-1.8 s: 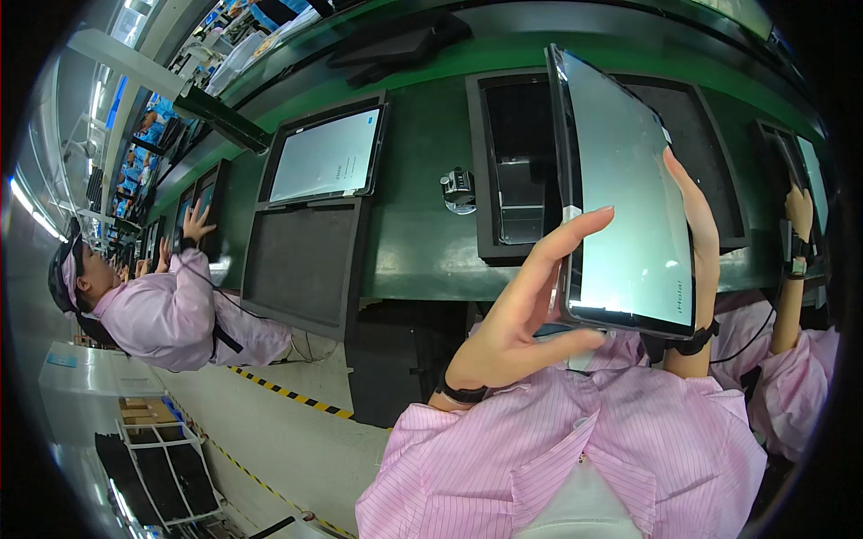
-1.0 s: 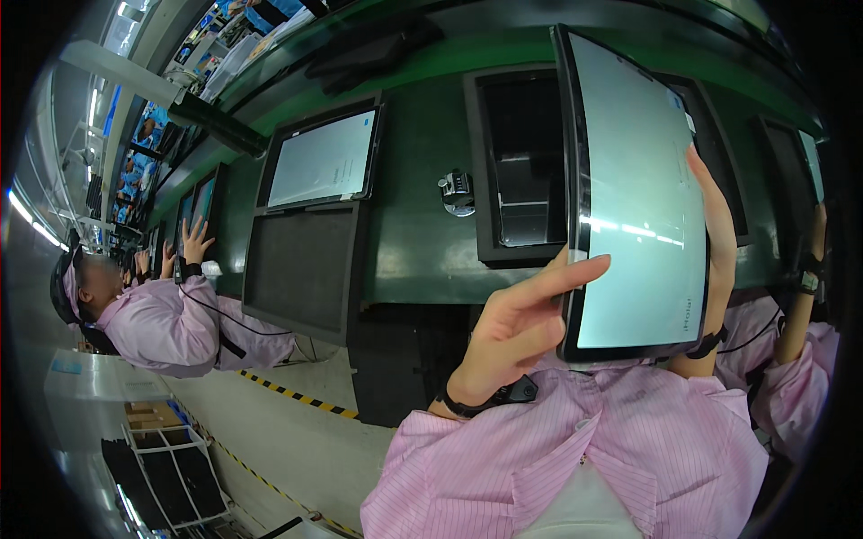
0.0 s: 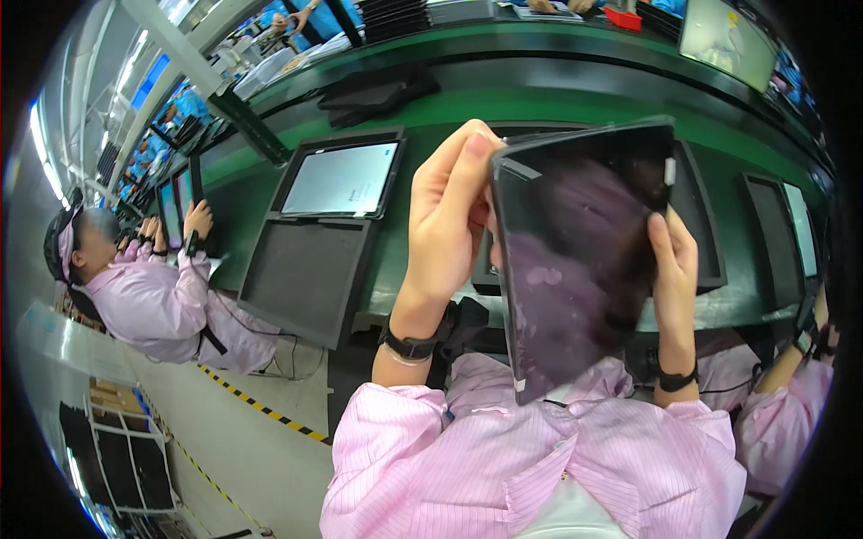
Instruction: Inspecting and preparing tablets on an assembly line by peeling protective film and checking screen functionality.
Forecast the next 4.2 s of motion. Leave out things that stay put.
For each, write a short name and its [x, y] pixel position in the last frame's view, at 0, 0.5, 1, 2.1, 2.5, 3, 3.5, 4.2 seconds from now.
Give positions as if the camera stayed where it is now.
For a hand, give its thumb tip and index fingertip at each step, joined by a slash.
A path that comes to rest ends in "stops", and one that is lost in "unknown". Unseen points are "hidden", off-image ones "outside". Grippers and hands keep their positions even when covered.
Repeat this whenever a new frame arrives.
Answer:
grey tablet with protective film: [580, 249] [686, 301] [660, 292] [643, 270] [654, 264] [612, 172] [491, 191] [532, 218]
left hand: [468, 123]/[509, 172] [554, 229]/[556, 270] [546, 191]/[546, 235] [737, 123]/[709, 192] [739, 119]/[706, 154] [620, 124]/[586, 129] [290, 127]/[344, 121] [347, 73]/[417, 108]
right hand: [655, 213]/[640, 217] [664, 173]/[664, 245] [676, 163]/[681, 214] [685, 135]/[645, 171] [645, 142]/[645, 169] [716, 100]/[686, 139] [642, 297]/[660, 253] [612, 172]/[594, 187]

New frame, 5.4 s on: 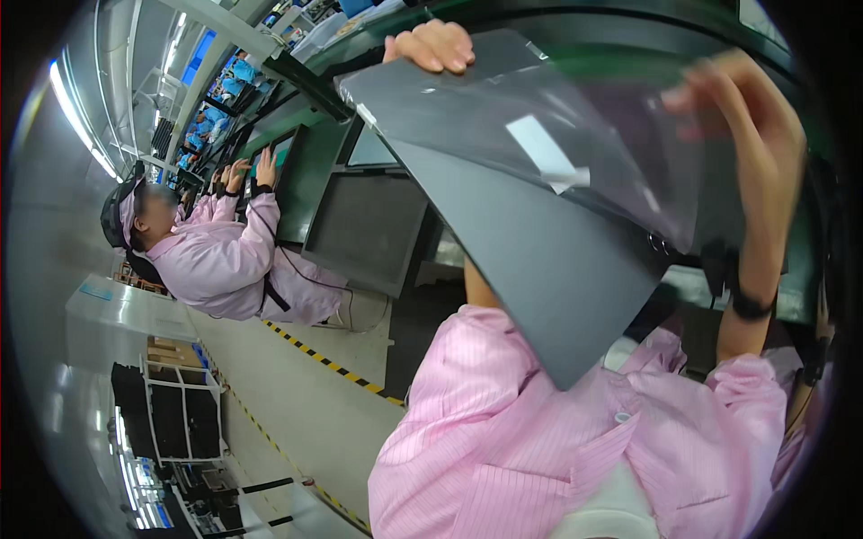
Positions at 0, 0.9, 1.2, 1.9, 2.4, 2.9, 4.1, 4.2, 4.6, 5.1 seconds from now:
grey tablet with protective film: [519, 202] [748, 196] [736, 186] [728, 186] [728, 186] [667, 53] [560, 30] stops
black foam tray: [676, 173] [676, 173] [676, 173] [681, 156] [661, 148] [626, 56] [522, 40] stops
metal tally counter: [528, 177] [528, 177] [528, 177] [528, 177] [528, 177] [529, 183] [523, 188] [523, 188] [523, 188] [527, 195]
tablet with dark screen: [615, 171] [615, 171] [615, 171] [615, 171] [615, 171] [596, 57] [482, 39] stops
left hand: [378, 50]/[429, 68] [746, 429]/[762, 436] [708, 491]/[718, 505] [608, 254]/[613, 252] [531, 201]/[517, 170] [539, 201]/[529, 176] [514, 274]/[535, 215] [545, 315]/[589, 235] [331, 418]/[263, 333] [394, 286]/[372, 282]
right hand: [703, 69]/[688, 85] [776, 247]/[767, 239] [761, 242]/[739, 272] [694, 288]/[704, 265] [697, 288]/[699, 264] [683, 112]/[688, 103] [639, 125]/[609, 128] [639, 194]/[595, 168] [656, 358]/[550, 216] [535, 207]/[519, 189]

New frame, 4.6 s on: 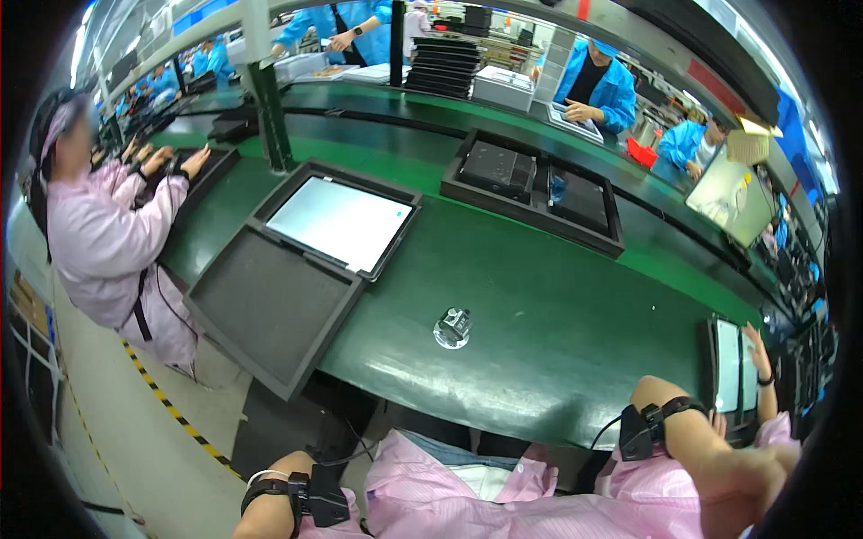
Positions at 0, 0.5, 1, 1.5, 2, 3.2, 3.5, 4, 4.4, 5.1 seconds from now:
grey tablet with protective film: [338, 224] [338, 224] [459, 334] [608, 375] [620, 337] [619, 350] stops
black foam tray: [305, 267] [303, 267] [395, 343] [563, 332] [553, 335] [557, 344] stops
metal tally counter: [453, 327] [454, 330] [565, 254] [378, 273] [365, 278] stops
left hand: outside/[261, 507] [284, 375]/[257, 359] [290, 445]/[268, 402] [473, 367]/[449, 333] [445, 356]/[447, 341] [577, 390]/[582, 366] stops
right hand: [653, 492]/[616, 421] [458, 343]/[446, 321] [559, 267]/[556, 240] [387, 283]/[367, 263] [547, 352]/[531, 306] [611, 290]/[598, 279] [629, 283]/[618, 274] [659, 307]/[651, 300] [675, 419]/[669, 402] [632, 425]/[625, 407]

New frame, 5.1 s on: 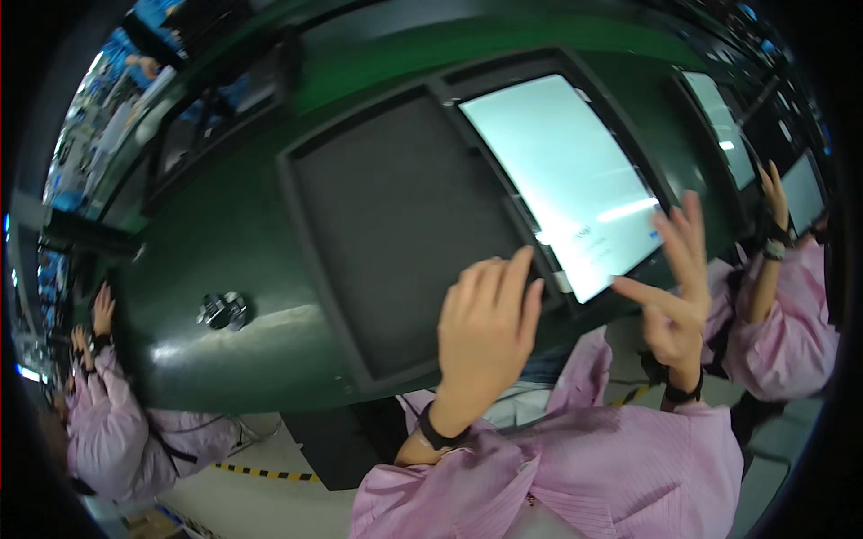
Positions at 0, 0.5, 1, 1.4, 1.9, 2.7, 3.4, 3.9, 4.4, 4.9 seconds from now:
right hand: [643, 299]/[622, 274] [688, 223]/[669, 202] [661, 174]/[647, 165] [610, 145]/[574, 122] [507, 98]/[481, 96] [654, 82]/[623, 75] [701, 261]/[676, 241] [666, 299]/[631, 274] [683, 211]/[665, 190] [621, 164]/[631, 166]

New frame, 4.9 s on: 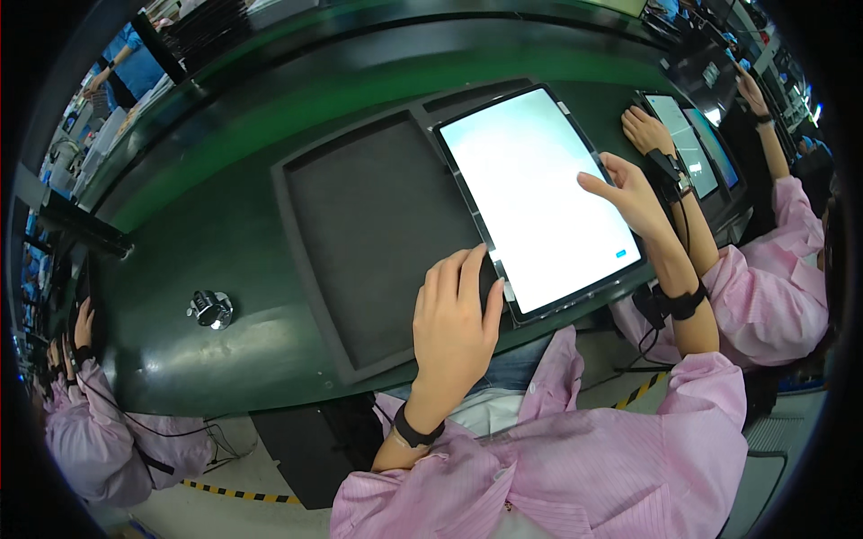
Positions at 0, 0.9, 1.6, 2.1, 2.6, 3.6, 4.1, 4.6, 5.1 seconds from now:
grey tablet with protective film: [539, 199] [478, 213] [477, 239] [479, 249] [470, 254] [480, 254] [479, 261] [479, 260] [470, 256]
left hand: [499, 286]/[482, 248] [338, 340]/[315, 310] [363, 377]/[420, 348] [406, 378]/[450, 355] [404, 390]/[449, 337] [487, 421]/[390, 321] [479, 428]/[411, 335] [487, 416]/[401, 327] [408, 408]/[409, 328]
right hand: [578, 177]/[589, 179] [625, 192]/[735, 137] [529, 204]/[527, 180] [539, 205]/[524, 182] [533, 203]/[520, 177] stops

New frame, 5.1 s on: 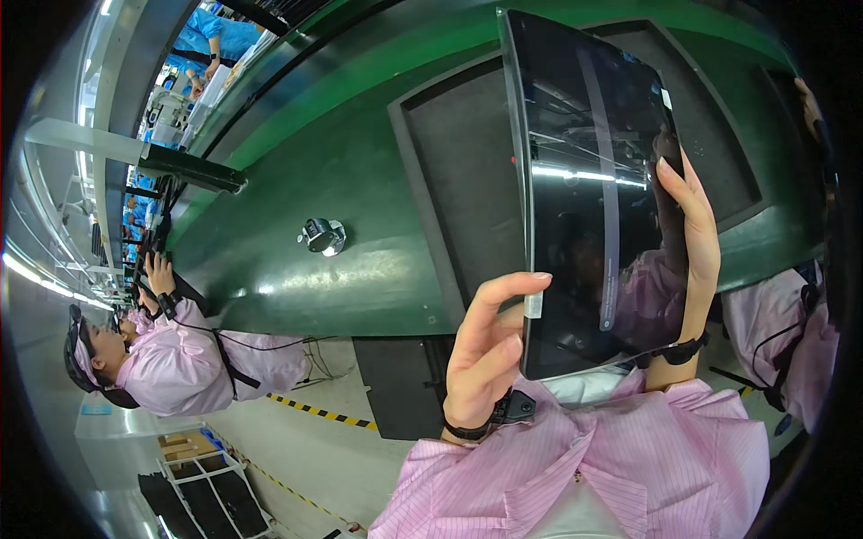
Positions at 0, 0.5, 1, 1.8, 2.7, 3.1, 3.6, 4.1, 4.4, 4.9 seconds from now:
grey tablet with protective film: [600, 202] [602, 205] [594, 262] [750, 334] [728, 273] [747, 348] [725, 386] [691, 364] [690, 333] [610, 134]
left hand: [507, 358]/[527, 271] [520, 375]/[507, 260] [416, 296]/[471, 251] [573, 293]/[576, 341] [454, 261]/[482, 314] [410, 530]/[450, 490] outside/[579, 532] [818, 268]/[771, 320] unknown
right hand: [663, 161]/[652, 129] [665, 168]/[657, 130] [699, 227]/[698, 179] [662, 159]/[666, 284] [652, 121]/[657, 223] [726, 69]/[673, 115] [772, 110]/[716, 156] [726, 84]/[670, 136] [705, 76]/[649, 111] outside/[616, 34]

